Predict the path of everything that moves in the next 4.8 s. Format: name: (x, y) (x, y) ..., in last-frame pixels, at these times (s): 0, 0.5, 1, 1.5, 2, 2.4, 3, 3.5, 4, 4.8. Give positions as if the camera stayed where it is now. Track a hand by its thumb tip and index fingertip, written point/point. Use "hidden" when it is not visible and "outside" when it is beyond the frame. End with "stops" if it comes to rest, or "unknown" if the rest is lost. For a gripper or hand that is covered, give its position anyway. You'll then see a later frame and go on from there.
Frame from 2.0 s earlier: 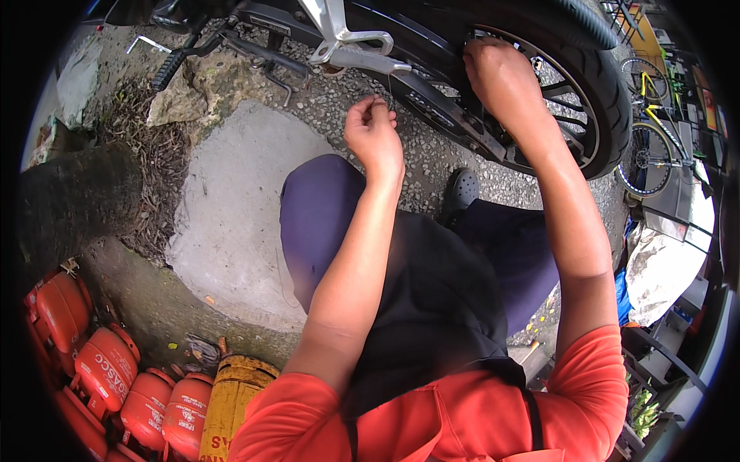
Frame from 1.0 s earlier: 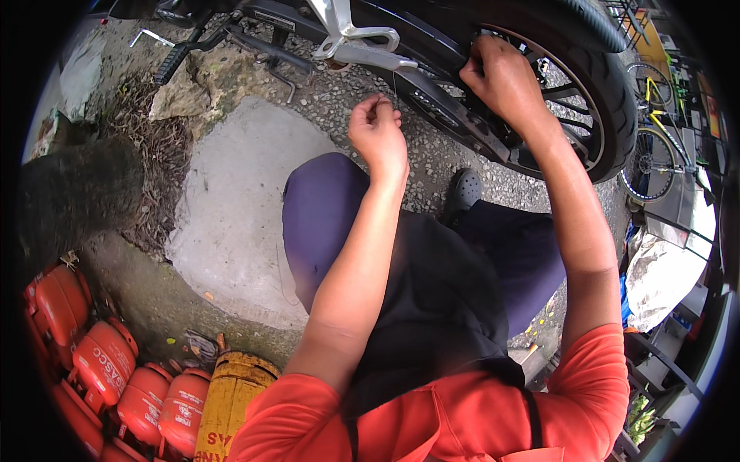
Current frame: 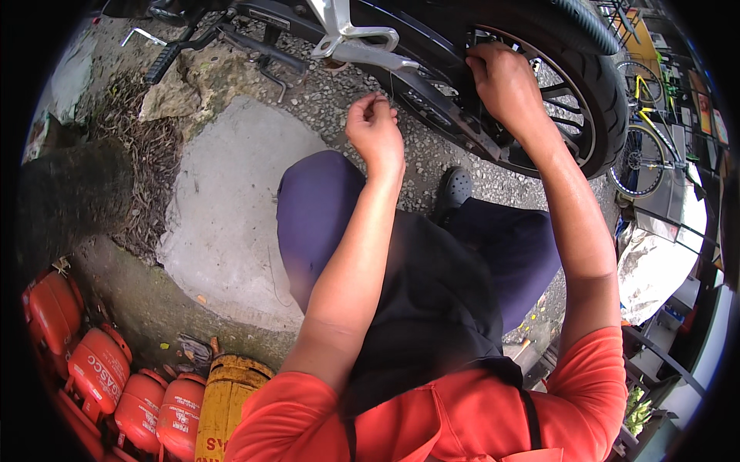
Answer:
pliers with yellow and black handles: hidden hidden (298, 205) (300, 204) (363, 208) (513, 117) (512, 93) (508, 85) (513, 85) (547, 76)
thin bent metal wire: (391, 90) (275, 183) (222, 241) hidden hidden hidden hidden hidden hidden hidden
black plastic chain guard: (438, 49) (440, 52) (458, 63) (467, 72) (467, 72) (467, 72) (466, 77) (462, 72) (465, 71) (472, 77)
left hand: (381, 97)/(382, 94) (287, 117)/(290, 115) (220, 245)/(215, 250) (313, 212)/(299, 218) (377, 245)/(349, 213) (447, 81)/(442, 67) (459, 54)/(453, 46) (448, 59)/(453, 47) (449, 61)/(454, 48) (450, 63)/(444, 51)
right hand: (474, 60)/(472, 53) (464, 61)/(477, 53) (463, 52)/(478, 44) (491, 84)/(500, 68) (371, 310)/(396, 189) (520, 154)/(541, 111) (527, 128)/(539, 115) (525, 118)/(535, 102) (529, 118)/(537, 94) (563, 103)/(573, 85)

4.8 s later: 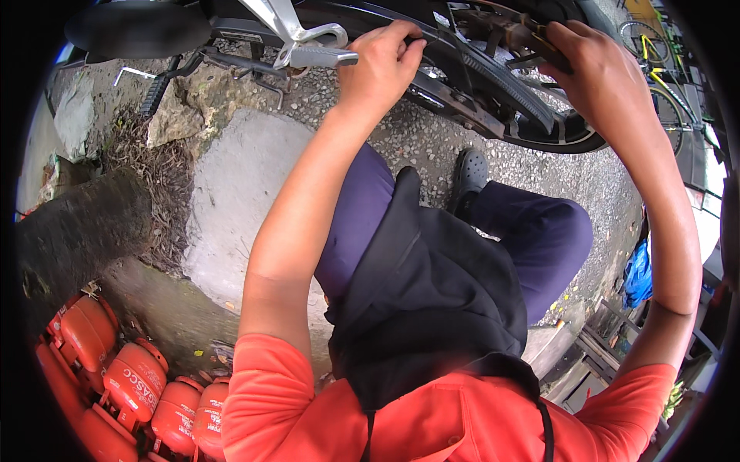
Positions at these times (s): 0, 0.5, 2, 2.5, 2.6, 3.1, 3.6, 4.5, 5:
pliers with yellow and black handles: (527, 37) (507, 90) (506, 46) (510, 50) (510, 51) (502, 48) (465, 53) (533, 77) (671, 161)
black plastic chain guard: (451, 53) (452, 48) (442, 51) (439, 53) (442, 54) (441, 54) (415, 45) (439, 56) (450, 64)
left hand: (425, 43)/(416, 32) (425, 29)/(409, 21) (419, 43)/(413, 39) (415, 45)/(405, 35) (418, 44)/(408, 34) (419, 45)/(403, 30) (394, 48)/(408, 34) (421, 45)/(391, 40) (448, 38)/(378, 31)
right hand: (550, 63)/(557, 42) (504, 130)/(532, 119) (521, 84)/(521, 54) (528, 85)/(527, 61) (526, 87)/(525, 64) (526, 83)/(516, 53) (497, 91)/(493, 65) (550, 113)/(556, 94) (661, 155)/(655, 149)

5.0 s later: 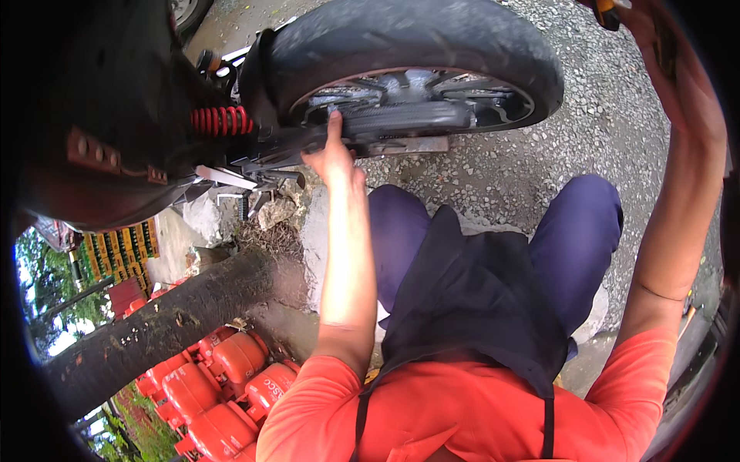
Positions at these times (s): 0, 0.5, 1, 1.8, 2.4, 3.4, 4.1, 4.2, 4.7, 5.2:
pliers with yellow and black handles: (606, 13) (597, 52) (477, 18) (319, 70) (308, 89) hidden hidden hidden hidden outside
black plastic chain guard: (364, 122) hidden hidden (375, 195) (371, 182) (370, 182) (365, 174) (361, 174) (367, 176) (373, 177)
left hand: (337, 115)/(309, 137) (316, 139)/(298, 154) (326, 179)/(312, 197) (324, 206)/(309, 227) (323, 174)/(308, 186) (317, 181)/(310, 190) (318, 161)/(298, 174) (317, 159)/(298, 170) (342, 196)/(327, 216) (432, 224)/(415, 244)
right hand: (563, 30)/(565, 28) (615, 54)/(623, 59) outside (343, 32)/(324, 35) (343, 33)/(327, 47) (339, 63)/(329, 74) (336, 75)/(324, 83) (335, 78)/(323, 85) (325, 81)/(311, 89) outside

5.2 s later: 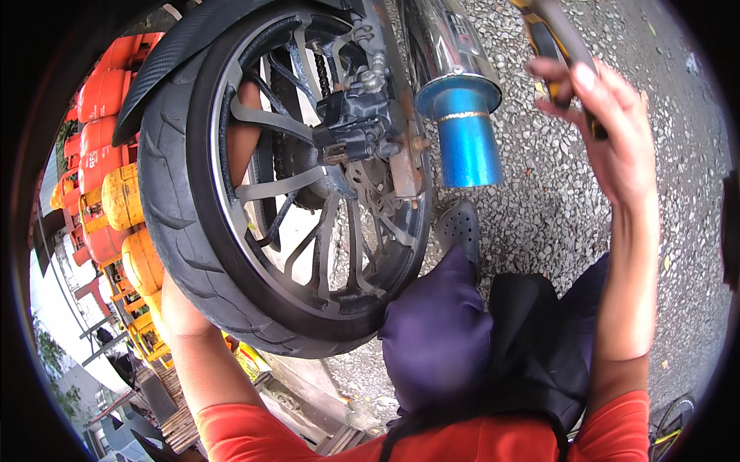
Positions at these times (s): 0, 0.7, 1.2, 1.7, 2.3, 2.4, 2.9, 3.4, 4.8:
pliers with yellow and black handles: (553, 35) (524, 264) (507, 365) (321, 419) (305, 167) (322, 163) (300, 164) (274, 167) (274, 167)
black plastic chain guard: (266, 150) hidden hidden hidden (270, 101) (280, 102) (283, 100) (300, 99) (282, 94)
left hand: (205, 250)/(204, 232) (213, 217)/(216, 204) (221, 197)/(224, 185) (227, 165)/(239, 147) (253, 75)/(272, 64) (265, 74)/(281, 65) (258, 86)/(274, 65) (273, 87)/(305, 71) (267, 84)/(290, 75)
right hand: (585, 71)/(562, 85) (522, 244)/(517, 253) (499, 360)/(504, 369) (328, 429)/(335, 427) (315, 178)/(323, 169) (326, 173)/(330, 162) (282, 95)/(295, 79) (304, 83)/(319, 75) (285, 93)/(292, 82)

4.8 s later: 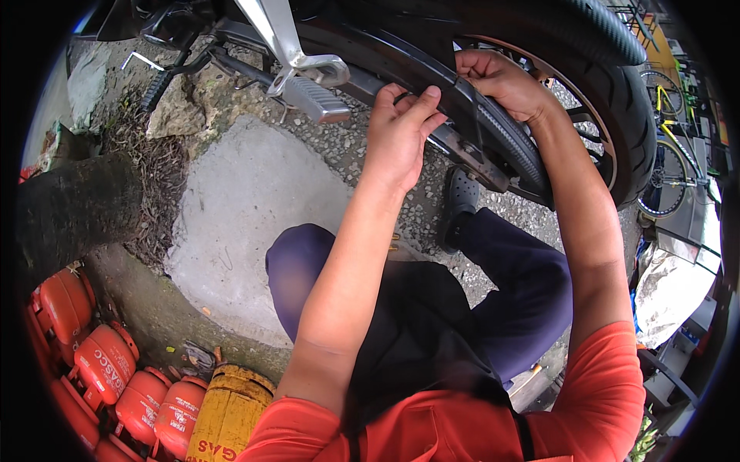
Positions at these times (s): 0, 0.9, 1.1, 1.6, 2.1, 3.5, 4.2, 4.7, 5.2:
black plastic chain guard: (453, 92) (458, 91) (457, 91) (460, 92) (457, 93) (434, 70) (481, 104) stops
left hand: (434, 88)/(421, 82) (429, 88)/(418, 82) (426, 86)/(421, 80) (429, 75)/(426, 69) (428, 76)/(422, 71) (437, 63)/(434, 60) (313, 170)/(307, 159) (261, 281)/(261, 285) (234, 259)/(225, 260)
right hand: (457, 89)/(443, 81) (453, 85)/(438, 76) (455, 80)/(440, 71) (453, 87)/(433, 79) (461, 82)/(449, 76) (457, 80)/(469, 73) (379, 177)/(390, 175) (442, 172)/(434, 156) (471, 208)/(466, 194)

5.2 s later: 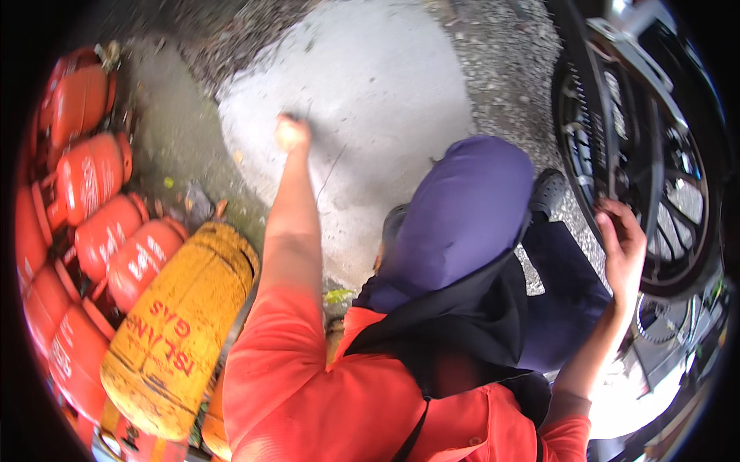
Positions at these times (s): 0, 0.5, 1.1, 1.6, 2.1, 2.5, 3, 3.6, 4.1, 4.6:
thin bent metal wire: (294, 118) (383, 117) (644, 185) (641, 182) (630, 172) (627, 155) (659, 159) hidden hidden hidden
black plastic chain guard: (650, 144) (650, 144) (650, 144) (650, 144) (650, 144) (650, 144) (650, 144) (639, 127) (645, 136) (651, 137)
left hand: (298, 121)/(287, 118) (560, 162)/(577, 158) (632, 187)/(632, 168) (628, 184)/(631, 171) (617, 157)/(619, 149) (608, 141)/(606, 131) (648, 145)/(641, 128) (632, 102)/(609, 94) (648, 134)/(636, 85) (658, 96)/(665, 100)
right hand: (602, 216)/(601, 203) (576, 218)/(584, 190) (652, 199)/(647, 190) (648, 192)/(643, 183) (646, 184)/(647, 177) (648, 173)/(647, 160) (674, 182)/(677, 179) (654, 130)/(653, 124) (659, 133)/(656, 124) (659, 134)/(658, 130)

